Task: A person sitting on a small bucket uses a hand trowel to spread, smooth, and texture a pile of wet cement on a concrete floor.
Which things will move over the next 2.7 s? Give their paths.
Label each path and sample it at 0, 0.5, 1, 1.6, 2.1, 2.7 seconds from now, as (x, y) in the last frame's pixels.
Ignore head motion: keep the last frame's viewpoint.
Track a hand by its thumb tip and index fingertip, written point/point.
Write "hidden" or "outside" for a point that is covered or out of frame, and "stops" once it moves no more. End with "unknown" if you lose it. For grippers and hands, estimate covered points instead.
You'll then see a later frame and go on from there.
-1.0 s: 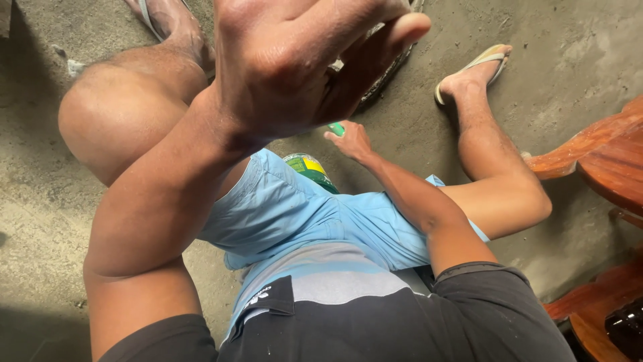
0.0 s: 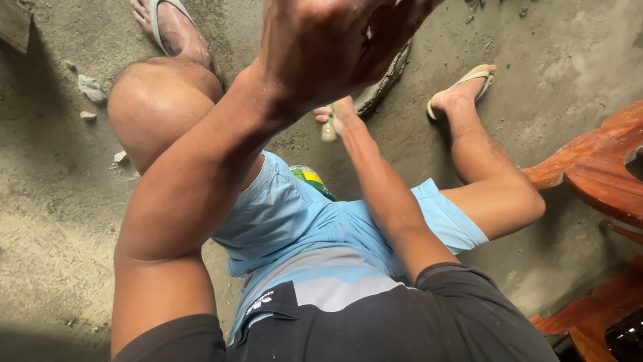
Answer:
green-handled trowel: (330, 111) (371, 79) (350, 143) (362, 89) (331, 80) (414, 100)
right hand: (332, 103)/(339, 105) (353, 72)/(358, 85) (335, 134)/(331, 150) (341, 84)/(348, 94) (313, 92)/(317, 95) (396, 103)/(403, 110)

